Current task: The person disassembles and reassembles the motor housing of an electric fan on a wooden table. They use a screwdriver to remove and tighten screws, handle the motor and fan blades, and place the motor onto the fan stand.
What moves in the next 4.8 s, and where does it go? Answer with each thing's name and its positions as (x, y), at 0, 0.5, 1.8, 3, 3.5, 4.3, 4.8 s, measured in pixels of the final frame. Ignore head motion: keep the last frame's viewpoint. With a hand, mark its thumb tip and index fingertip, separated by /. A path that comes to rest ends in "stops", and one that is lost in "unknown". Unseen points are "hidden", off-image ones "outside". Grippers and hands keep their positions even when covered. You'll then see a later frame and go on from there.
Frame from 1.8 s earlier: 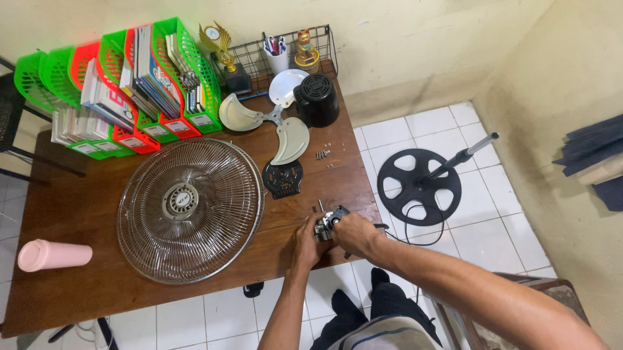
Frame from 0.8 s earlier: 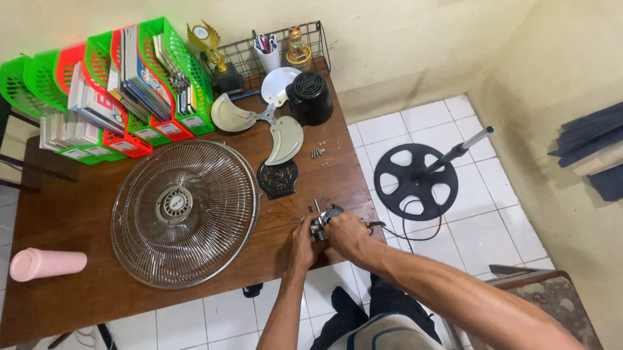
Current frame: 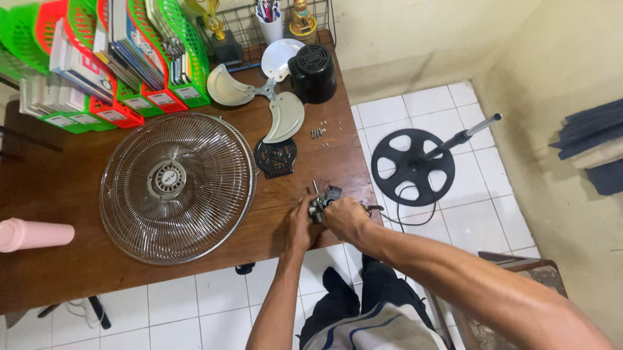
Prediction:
black-handled screwdriver: hidden hidden (328, 231) (293, 174) (293, 165) (300, 184) (309, 196)
left hand: (329, 223)/(317, 195) (332, 225)/(317, 195) (334, 235)/(343, 231) (298, 177)/(305, 182) (289, 165)/(303, 170) (297, 169)/(302, 171) (305, 180)/(313, 176)
right hand: (341, 224)/(343, 221) (342, 230)/(343, 221) (340, 246)/(338, 242) (337, 152)/(334, 150) (327, 143)/(325, 138) (339, 151)/(338, 155) (314, 175)/(309, 179)

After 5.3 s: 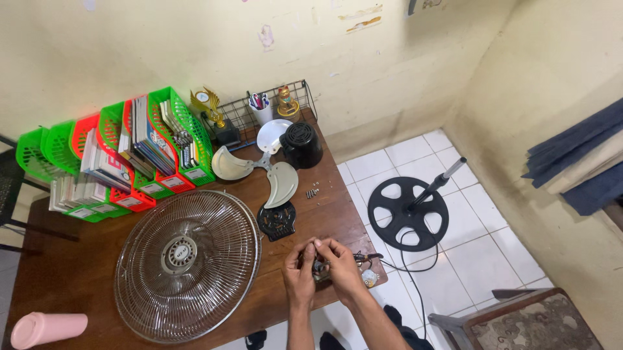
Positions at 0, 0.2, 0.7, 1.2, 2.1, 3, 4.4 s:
black-handled screwdriver: (310, 259) (312, 258) (331, 242) (338, 237) (355, 235) (334, 252) (353, 256)
small metal screw: hidden hidden hidden (326, 240) (336, 241) (306, 234) (321, 257)
left hand: (311, 246)/(315, 240) (300, 238)/(305, 236) (314, 237)/(315, 237) (329, 244)/(321, 239) (337, 251)/(330, 236) (300, 239)/(303, 238) (319, 262)/(320, 255)
right hand: (318, 243)/(314, 252) (319, 250)/(311, 251) (331, 245)/(327, 239) (338, 242)/(330, 238) (342, 239)/(341, 246) (336, 264)/(329, 244) (353, 262)/(354, 255)

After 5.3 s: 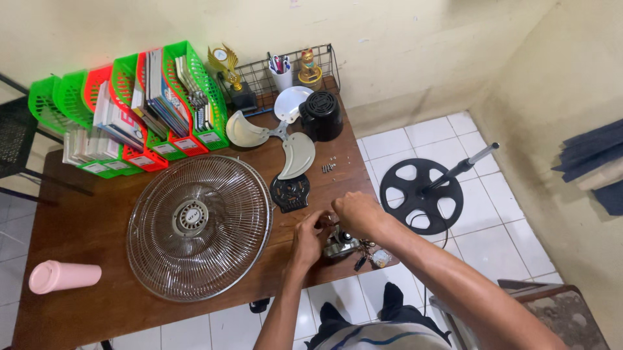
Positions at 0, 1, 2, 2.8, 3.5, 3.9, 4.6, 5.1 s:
left hand: (331, 230)/(331, 213) (328, 235)/(327, 214) (333, 241)/(324, 221) (334, 243)/(332, 224) (334, 241)/(330, 223) (334, 245)/(332, 228) (337, 241)/(336, 230) (346, 245)/(335, 224)
right hand: (344, 216)/(344, 214) (321, 227)/(334, 217) (331, 222)/(333, 218) (343, 223)/(338, 214) (336, 228)/(336, 218) (332, 227)/(336, 216) (337, 225)/(339, 224) (342, 224)/(336, 209)

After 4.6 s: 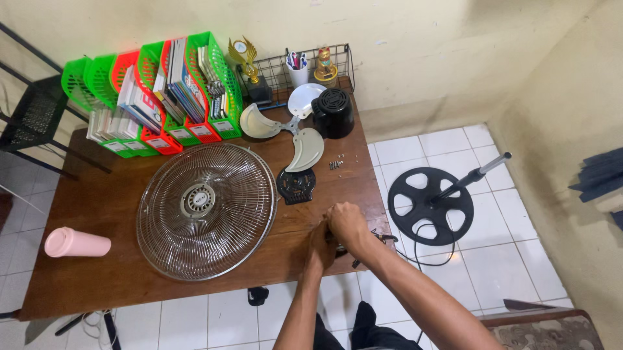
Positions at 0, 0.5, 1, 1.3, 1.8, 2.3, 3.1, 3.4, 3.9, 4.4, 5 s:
left hand: (335, 235)/(335, 224) (343, 239)/(334, 217) (338, 240)/(332, 219) (343, 243)/(333, 224) stops
right hand: (336, 219)/(338, 219) (341, 217)/(336, 203) (343, 210)/(344, 209) (343, 219)/(340, 209) (350, 216)/(348, 207) (343, 214)/(343, 204) (348, 212)/(348, 208) (343, 216)/(341, 208) (341, 216)/(344, 216) (341, 225)/(338, 210) (329, 214)/(341, 202)

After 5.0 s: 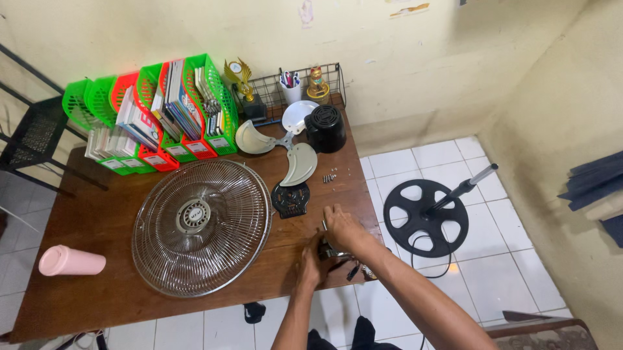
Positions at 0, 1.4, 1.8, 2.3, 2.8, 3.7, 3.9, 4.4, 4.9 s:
right hand: (321, 229)/(332, 217) (337, 225)/(330, 211) (337, 230)/(329, 213) (339, 227)/(330, 215) (332, 219)/(335, 221) (333, 228)/(334, 222) stops

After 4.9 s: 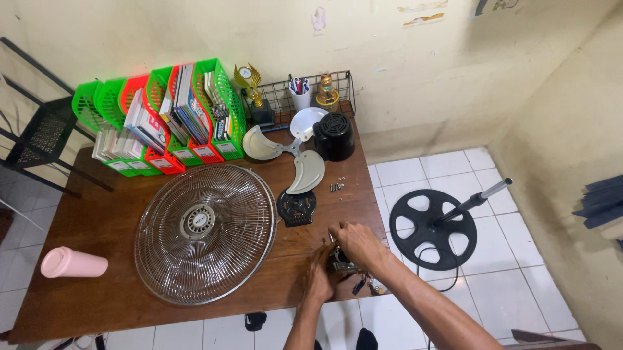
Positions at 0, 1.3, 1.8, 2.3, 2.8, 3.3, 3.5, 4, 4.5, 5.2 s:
right hand: (341, 239)/(338, 233) (342, 243)/(352, 233) (339, 237)/(347, 234) (341, 238)/(343, 231) (338, 238)/(347, 233) (340, 238)/(351, 235) (346, 239)/(343, 229) (340, 245)/(340, 233) (335, 238)/(346, 242) (333, 237)/(346, 242)

